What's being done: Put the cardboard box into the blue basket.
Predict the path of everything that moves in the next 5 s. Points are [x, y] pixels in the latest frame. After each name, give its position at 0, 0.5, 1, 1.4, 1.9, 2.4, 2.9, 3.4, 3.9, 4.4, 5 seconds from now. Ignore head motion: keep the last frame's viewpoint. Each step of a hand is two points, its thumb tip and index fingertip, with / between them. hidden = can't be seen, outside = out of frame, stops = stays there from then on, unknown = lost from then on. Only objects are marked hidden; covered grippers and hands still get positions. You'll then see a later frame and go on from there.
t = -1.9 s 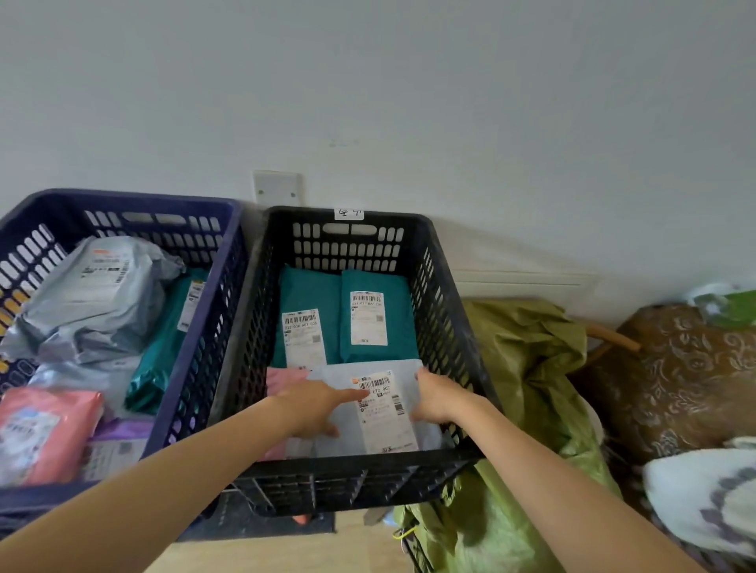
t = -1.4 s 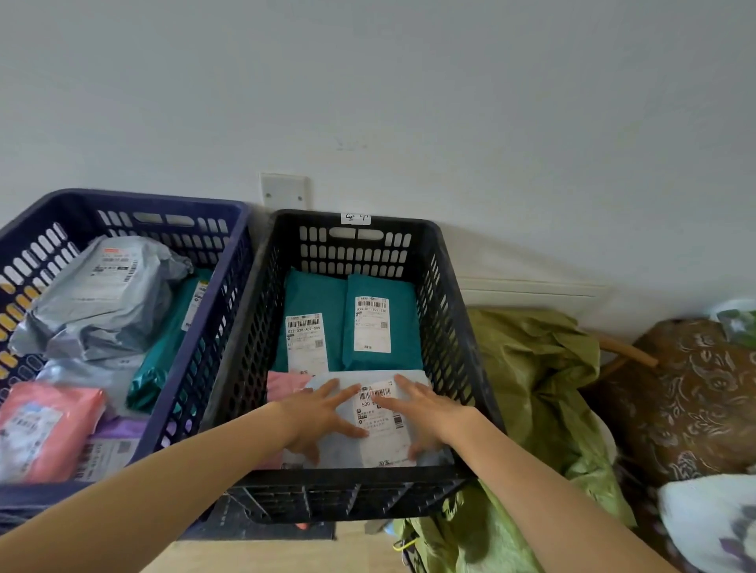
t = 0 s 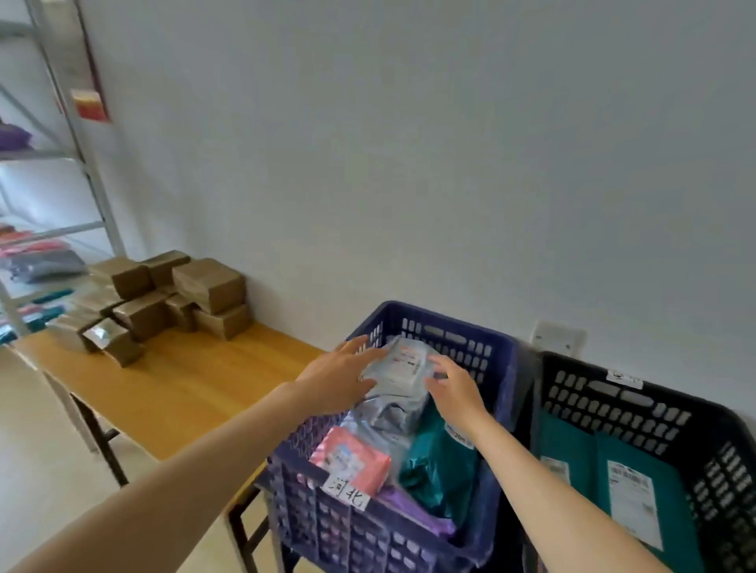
large flat cardboard box: [209, 285] [209, 285] [209, 285] [209, 285] [209, 285] [209, 282] [208, 283] [189, 259] [151, 260] [122, 253] [85, 279]
left hand: [377, 375]/[388, 342] [186, 359]/[194, 329] [125, 316]/[131, 294] [123, 299]/[128, 281] [148, 280]/[153, 268] [169, 270]/[176, 271] [170, 264]/[180, 272] [140, 236]/[155, 241] [95, 230]/[112, 234] [62, 242]/[78, 206] [32, 256]/[64, 221]
right hand: [426, 375]/[424, 355] [262, 342]/[270, 328] [202, 306]/[210, 296] [190, 296]/[198, 291] [195, 291]/[209, 289] [201, 285]/[219, 292] [202, 284]/[223, 288] [183, 279]/[207, 257] [156, 253]/[173, 243] [123, 245]/[144, 249] [69, 275]/[124, 254]

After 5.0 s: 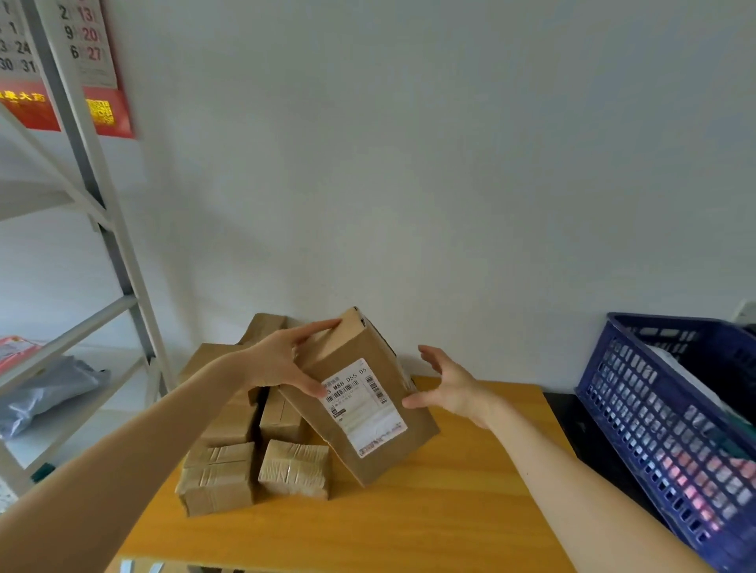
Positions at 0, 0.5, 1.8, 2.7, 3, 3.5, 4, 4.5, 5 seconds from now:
large flat cardboard box: [359, 398] [367, 394] [384, 387] outside outside outside outside outside outside
left hand: [328, 393]/[343, 319] [333, 360]/[316, 293] [347, 395]/[343, 361] [720, 543]/[680, 477] outside outside outside outside/[741, 350] [723, 370]/[697, 359]
right hand: [398, 402]/[415, 345] [392, 402]/[402, 352] [413, 408]/[432, 376] outside outside outside outside outside outside

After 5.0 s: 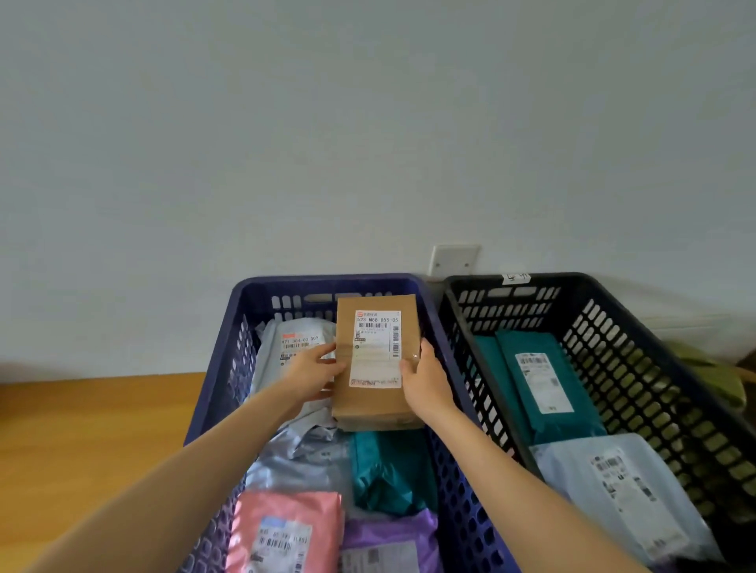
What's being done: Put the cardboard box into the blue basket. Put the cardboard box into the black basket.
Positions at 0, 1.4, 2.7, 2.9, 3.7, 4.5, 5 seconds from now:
large flat cardboard box: [378, 360] [380, 369] [362, 357] stops
left hand: [346, 363]/[339, 342] [371, 361]/[362, 336] outside outside outside outside outside
right hand: [403, 356]/[419, 333] [370, 359]/[370, 332] [9, 379]/[16, 348] outside outside outside outside

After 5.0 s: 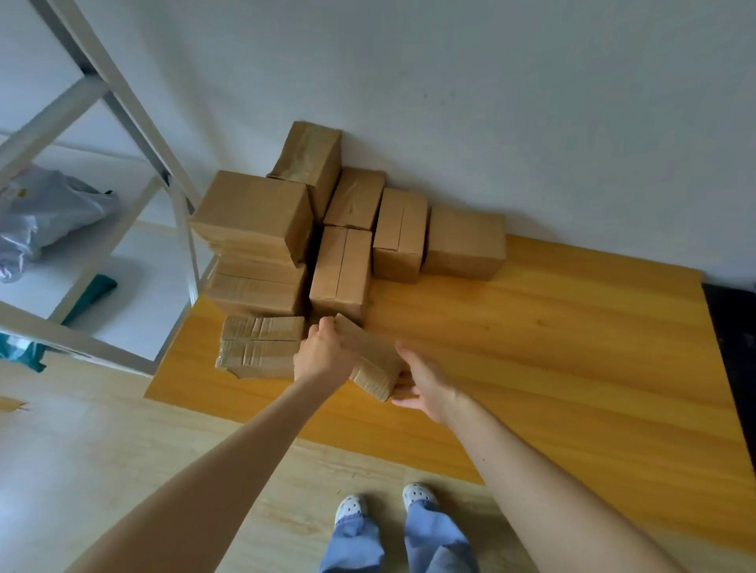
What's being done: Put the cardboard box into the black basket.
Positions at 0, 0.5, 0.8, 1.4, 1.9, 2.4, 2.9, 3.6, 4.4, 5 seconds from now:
small tape-wrapped cardboard box: [369, 357] [423, 343] [488, 294] [524, 251] [517, 295] [560, 226] [526, 225] [730, 348] hidden hidden
left hand: [339, 344]/[333, 322] [389, 321]/[389, 298] [456, 276]/[443, 271] [492, 228]/[467, 217] [499, 248]/[498, 222] [519, 234]/[501, 187] [484, 229]/[476, 184] [673, 333]/[674, 288] outside unknown
right hand: [394, 342]/[395, 350] [450, 338]/[448, 339] [529, 306]/[531, 288] [561, 283]/[594, 251] [551, 299]/[547, 268] [583, 245]/[606, 221] [554, 262]/[577, 213] [748, 409]/outside unknown

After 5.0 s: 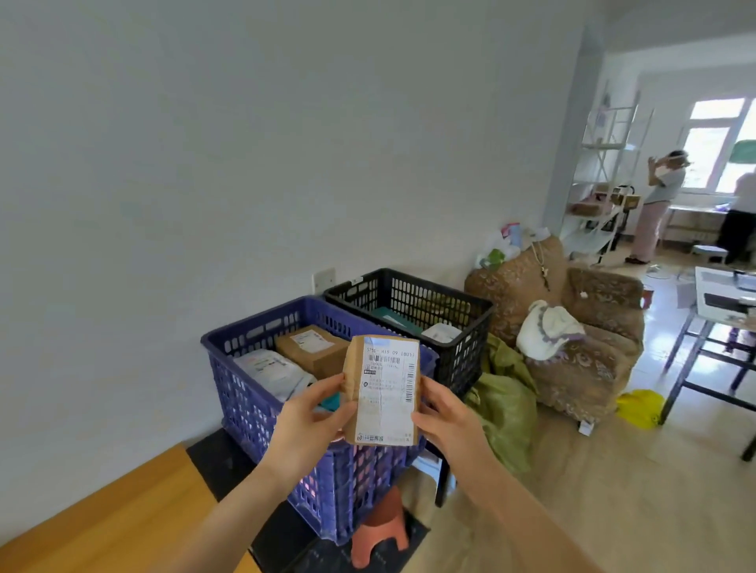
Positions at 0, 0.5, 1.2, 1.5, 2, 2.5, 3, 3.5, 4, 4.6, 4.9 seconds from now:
small tape-wrapped cardboard box: [383, 390] [411, 334] [462, 289] [455, 278] [417, 276] [398, 290] [394, 294] [396, 295] [395, 297] [401, 295] [401, 295]
left hand: [353, 403]/[353, 375] [388, 348]/[386, 330] [440, 306]/[431, 295] [437, 293]/[426, 284] [404, 290]/[392, 284] [391, 304]/[378, 302] [392, 304]/[377, 306] [392, 304]/[383, 295] [392, 307]/[380, 300] [370, 290]/[357, 280] [349, 294]/[332, 282]
right hand: [413, 417]/[411, 378] [434, 354]/[434, 332] [471, 299]/[463, 288] [460, 289]/[456, 279] [425, 283]/[418, 277] [402, 293]/[397, 288] [398, 305]/[389, 291] [400, 311]/[386, 296] [394, 309]/[387, 297] [380, 281]/[372, 274] [356, 283]/[344, 274]

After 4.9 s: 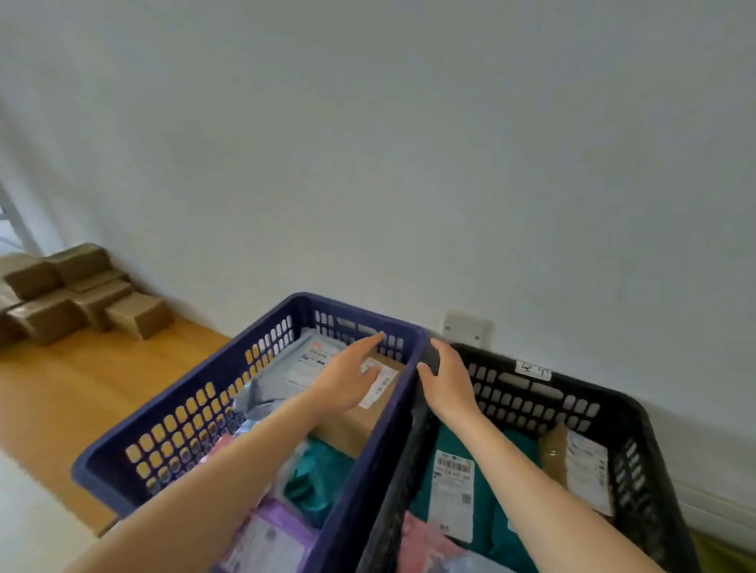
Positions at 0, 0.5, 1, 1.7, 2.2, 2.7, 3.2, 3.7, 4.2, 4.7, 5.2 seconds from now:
left hand: [377, 361]/[380, 328] [72, 378]/[78, 341] outside outside outside outside outside outside outside outside outside
right hand: [419, 359]/[432, 334] [156, 367]/[181, 338] [2, 384]/[25, 358] outside outside outside outside/[3, 341] outside outside outside outside

